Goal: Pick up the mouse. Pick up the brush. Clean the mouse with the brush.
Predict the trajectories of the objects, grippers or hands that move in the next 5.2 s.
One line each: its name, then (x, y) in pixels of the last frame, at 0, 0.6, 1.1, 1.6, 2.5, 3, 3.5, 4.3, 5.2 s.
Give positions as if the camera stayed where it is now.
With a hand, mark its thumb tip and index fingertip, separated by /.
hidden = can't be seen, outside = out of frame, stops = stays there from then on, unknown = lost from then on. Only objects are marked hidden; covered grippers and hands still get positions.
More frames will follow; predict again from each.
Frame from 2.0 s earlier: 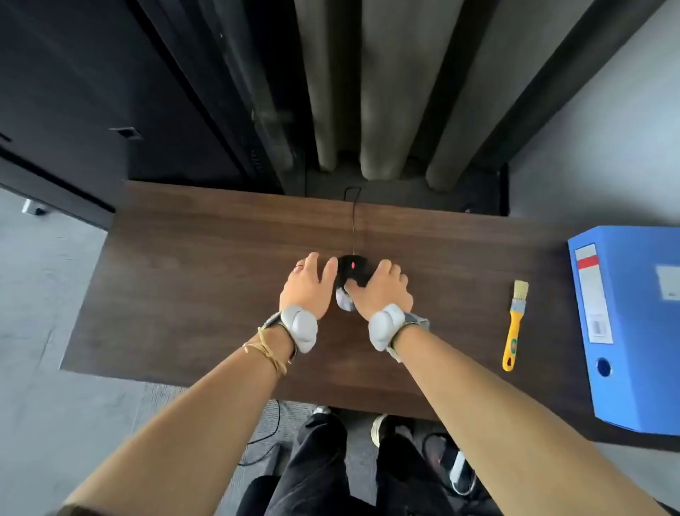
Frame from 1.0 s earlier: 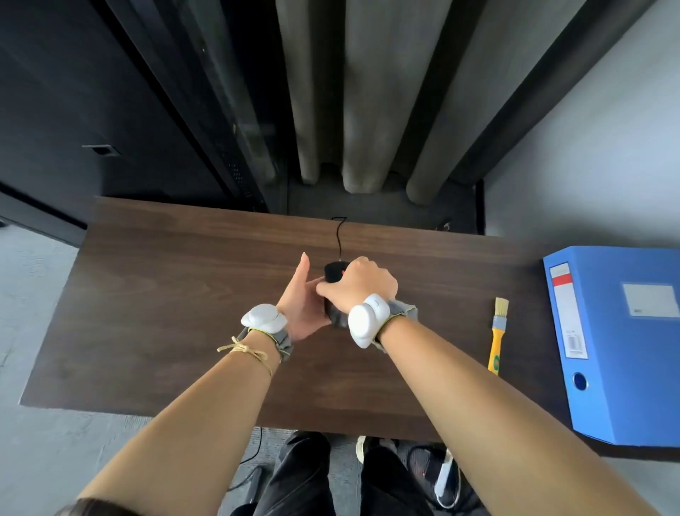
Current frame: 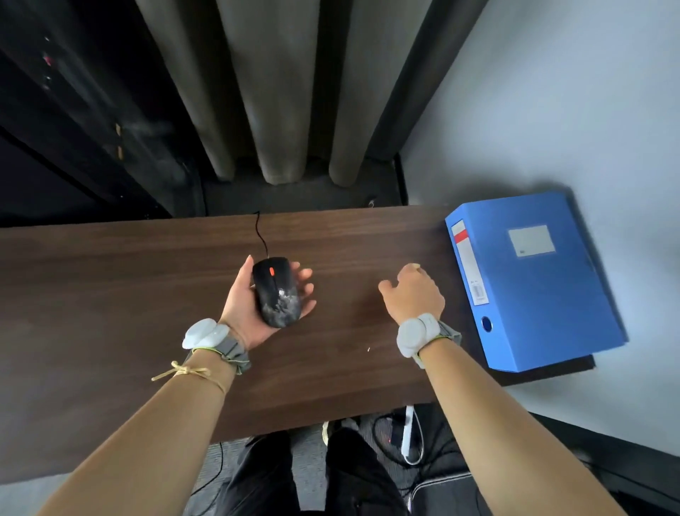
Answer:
yellow-handled brush: (412, 304) (414, 303) (409, 278) (355, 282) (319, 269) (318, 287) (318, 276) (324, 338) (326, 320)
right hand: (387, 279)/(402, 277) (406, 311)/(417, 315) (406, 279)/(400, 268) (342, 273)/(338, 288) (314, 271)/(307, 272) (317, 287)/(305, 285) (315, 272)/(305, 271) (322, 334)/(312, 332) (321, 312)/(312, 310)

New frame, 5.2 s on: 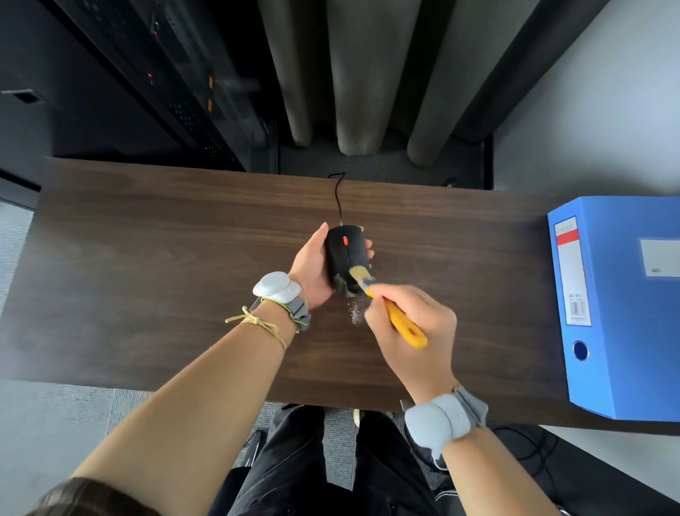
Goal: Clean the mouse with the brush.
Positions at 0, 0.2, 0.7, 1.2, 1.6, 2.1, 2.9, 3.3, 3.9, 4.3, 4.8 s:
black wired mouse: (347, 260) (351, 255) (347, 253) (343, 260) (344, 259) (342, 261) (335, 261) (335, 267) (331, 266) (330, 265) (333, 271)
yellow-handled brush: (388, 305) (356, 299) (353, 302) (382, 273) (390, 340) (379, 330) (387, 326) (386, 249) (391, 267) (369, 273) (385, 254)
left hand: (327, 226)/(360, 236) (324, 227)/(358, 234) (318, 226)/(353, 231) (324, 226)/(357, 231) (322, 227)/(355, 233) (324, 230)/(357, 236) (314, 232)/(348, 237) (320, 233)/(354, 246) (313, 232)/(347, 244) (311, 232)/(344, 243) (319, 237)/(348, 250)
right hand: (383, 295)/(373, 291) (353, 293)/(348, 288) (351, 294)/(346, 286) (377, 259)/(372, 260) (386, 323)/(376, 324) (375, 318)/(366, 321) (390, 295)/(392, 334) (382, 243)/(374, 244) (381, 268)/(376, 255) (357, 281)/(354, 260) (379, 251)/(368, 247)

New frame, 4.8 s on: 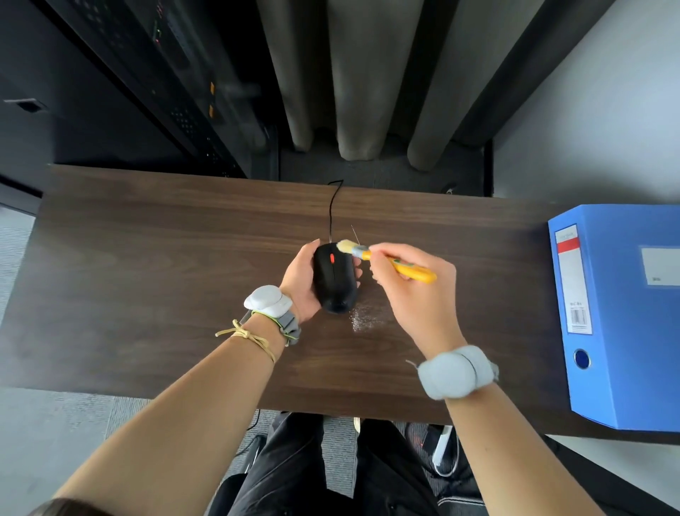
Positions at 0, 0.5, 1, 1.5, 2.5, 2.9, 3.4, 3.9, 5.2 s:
black wired mouse: (335, 278) (338, 274) (331, 271) (331, 273) (328, 259) (324, 256) (322, 262) (323, 257) (336, 253)
yellow-handled brush: (387, 262) (389, 274) (386, 292) (363, 281) (372, 333) (382, 322) (389, 283) (394, 310) (369, 277)
left hand: (320, 243)/(349, 256) (321, 242)/(350, 251) (311, 242)/(341, 245) (316, 242)/(346, 246) (301, 231)/(336, 231) (298, 229)/(334, 229) (299, 229)/(338, 231) (302, 225)/(337, 229) (317, 218)/(351, 232)
right hand: (381, 259)/(370, 255) (382, 267)/(376, 262) (381, 286)/(373, 281) (357, 270)/(354, 267) (366, 321)/(359, 317) (377, 309)/(371, 306) (382, 272)/(370, 268) (387, 297)/(374, 298) (363, 263)/(355, 265)

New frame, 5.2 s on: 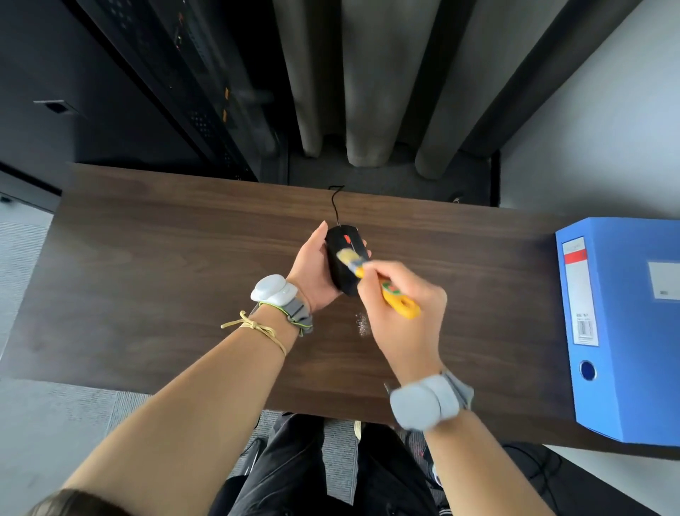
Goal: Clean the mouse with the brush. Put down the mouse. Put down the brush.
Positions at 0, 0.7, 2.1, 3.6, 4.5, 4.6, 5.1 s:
black wired mouse: (345, 259) (341, 260) (343, 257) (279, 280) (265, 290) (270, 289) (279, 301)
yellow-handled brush: (378, 283) (399, 293) (404, 265) (310, 284) (304, 297) (338, 301) (479, 312)
left hand: (328, 224)/(360, 238) (317, 227)/(356, 235) (323, 220)/(362, 231) (289, 286)/(280, 274) (279, 303)/(252, 289) (281, 302)/(252, 283) (446, 348)/(453, 339)
right hand: (374, 269)/(365, 271) (394, 278)/(382, 278) (399, 252)/(388, 249) (295, 308)/(296, 279) (301, 333)/(291, 286) (337, 335)/(323, 288) (478, 333)/(482, 305)

